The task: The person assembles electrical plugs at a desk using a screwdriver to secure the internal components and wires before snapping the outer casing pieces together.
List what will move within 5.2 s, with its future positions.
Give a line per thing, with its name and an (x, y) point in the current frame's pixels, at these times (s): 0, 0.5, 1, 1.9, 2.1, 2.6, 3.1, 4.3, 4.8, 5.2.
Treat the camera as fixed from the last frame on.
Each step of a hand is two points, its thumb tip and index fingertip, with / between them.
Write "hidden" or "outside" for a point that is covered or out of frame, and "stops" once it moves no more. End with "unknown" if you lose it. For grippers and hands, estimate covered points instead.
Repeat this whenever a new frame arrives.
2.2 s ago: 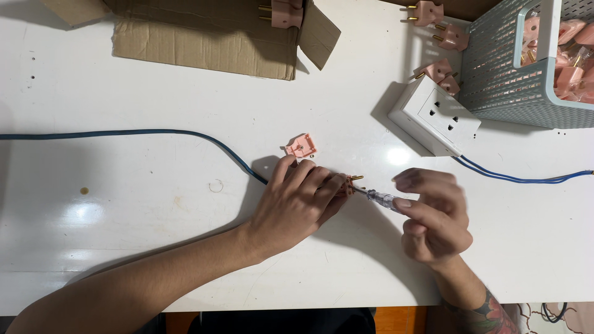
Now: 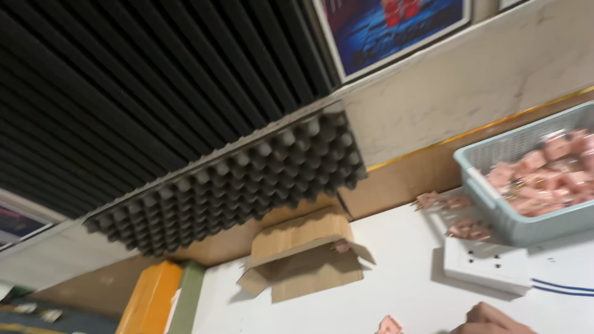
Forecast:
clear-handled tester screwdriver: hidden hidden outside outside outside outside outside outside (445, 279) (445, 300)

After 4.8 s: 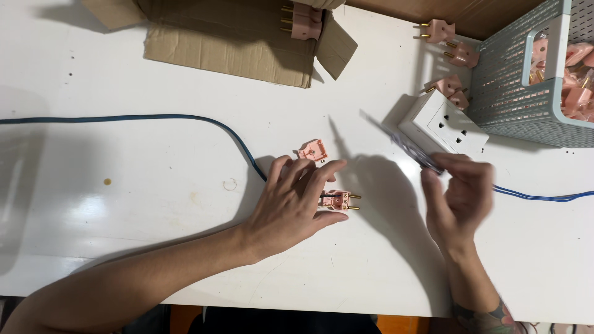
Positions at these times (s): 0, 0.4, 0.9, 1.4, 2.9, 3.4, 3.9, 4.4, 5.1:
clear-handled tester screwdriver: (406, 144) (387, 160) (365, 161) (365, 161) (365, 161) (365, 161) (367, 161) (411, 190) (397, 199)
pink plug base with brass pins, wired to a blue cable: (337, 200) (339, 201) (339, 198) (341, 200) (342, 198) (356, 195) (348, 195) stops
left hand: (345, 216)/(339, 165) (338, 210)/(341, 184) (338, 206)/(341, 169) (338, 201)/(338, 171) (352, 205)/(349, 187) (343, 198)/(344, 191) (346, 195)/(351, 190) (352, 199)/(346, 191) (350, 199)/(342, 191)
right hand: (430, 173)/(445, 170) (413, 168)/(413, 158) (357, 210)/(352, 186) (357, 209)/(354, 189) (349, 207)/(349, 195) (374, 198)/(369, 172) (389, 175)/(396, 160) (435, 193)/(423, 177) (413, 199)/(413, 197)

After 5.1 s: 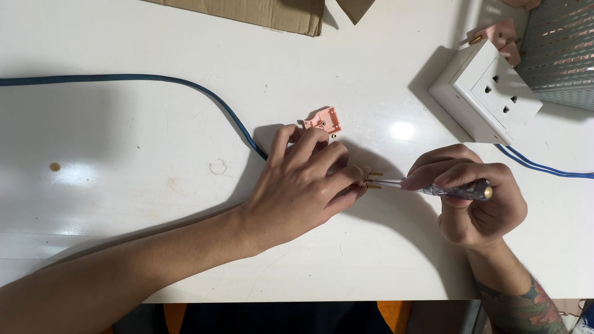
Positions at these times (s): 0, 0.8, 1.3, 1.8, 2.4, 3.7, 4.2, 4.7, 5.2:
clear-handled tester screwdriver: (432, 188) (388, 197) (405, 200) (402, 198) (412, 195) (406, 203) (406, 191) (415, 196) (411, 196)
left hand: (366, 183)/(357, 174) (364, 182)/(348, 176) (361, 181)/(348, 174) (359, 178)/(349, 174) (359, 177)/(345, 174) (362, 182)/(345, 178) (354, 181)/(337, 178) (330, 176)/(336, 183) (355, 185)/(341, 183)
right hand: (454, 190)/(449, 184) (424, 220)/(405, 215) (417, 213)/(422, 217) (421, 208)/(422, 213) (428, 198)/(462, 199) (427, 232)/(434, 206) (426, 213)/(419, 189) (428, 207)/(445, 213) (449, 205)/(422, 198)

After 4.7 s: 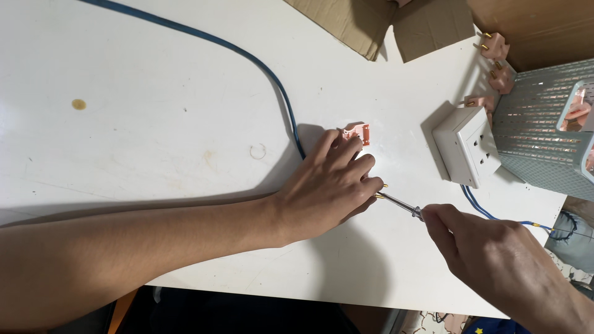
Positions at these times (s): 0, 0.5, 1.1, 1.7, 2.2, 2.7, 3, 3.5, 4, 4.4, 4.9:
clear-handled tester screwdriver: (418, 212) (417, 212) (425, 214) (448, 182) (408, 171) stops
pink plug base with brass pins, wired to a blue cable: (375, 190) (380, 194) (379, 192) (374, 194) (372, 194) (371, 191) (371, 192) (375, 192) (395, 203) (392, 194) (377, 198)
pink plug cover half: (356, 135) (356, 135) (356, 135) (356, 135) (356, 135) (356, 135) (356, 135) (357, 131) (385, 195) (383, 202) (371, 192)
left hand: (352, 181)/(356, 188) (375, 194)/(362, 190) (352, 192)/(365, 189) (383, 205)/(371, 177) (369, 203)/(359, 188) (367, 195)/(368, 183) (365, 194)/(372, 181) (356, 144)/(358, 121) (389, 207)/(398, 190) (385, 212)/(402, 189) (373, 200)/(385, 185)
right hand: (430, 223)/(440, 230) (448, 223)/(430, 214) (412, 229)/(423, 228) (446, 197)/(452, 175) (377, 205)/(387, 182) (372, 200)/(381, 182) (370, 201)/(380, 184) (377, 205)/(388, 181) (396, 207)/(410, 197) (398, 211)/(403, 204) (379, 203)/(386, 189)

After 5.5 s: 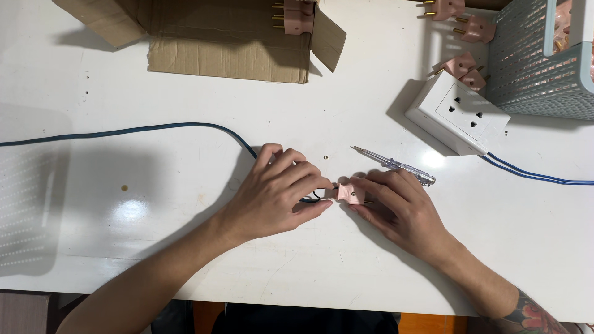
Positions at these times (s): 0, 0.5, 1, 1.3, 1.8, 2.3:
pink plug base with brass pins, wired to a blue cable: (350, 196) (350, 195) (351, 195) (350, 194) (348, 194) (352, 208)
left hand: (332, 201)/(329, 186) (327, 187)/(321, 190) (329, 187)/(328, 181) (335, 198)/(337, 180) (334, 197)/(335, 180) (343, 214)/(348, 197)
right hand: (351, 204)/(351, 180) (352, 206)/(354, 183) (352, 203)/(357, 185) (351, 203)/(355, 185) (347, 206)/(348, 181) (356, 214)/(355, 206)

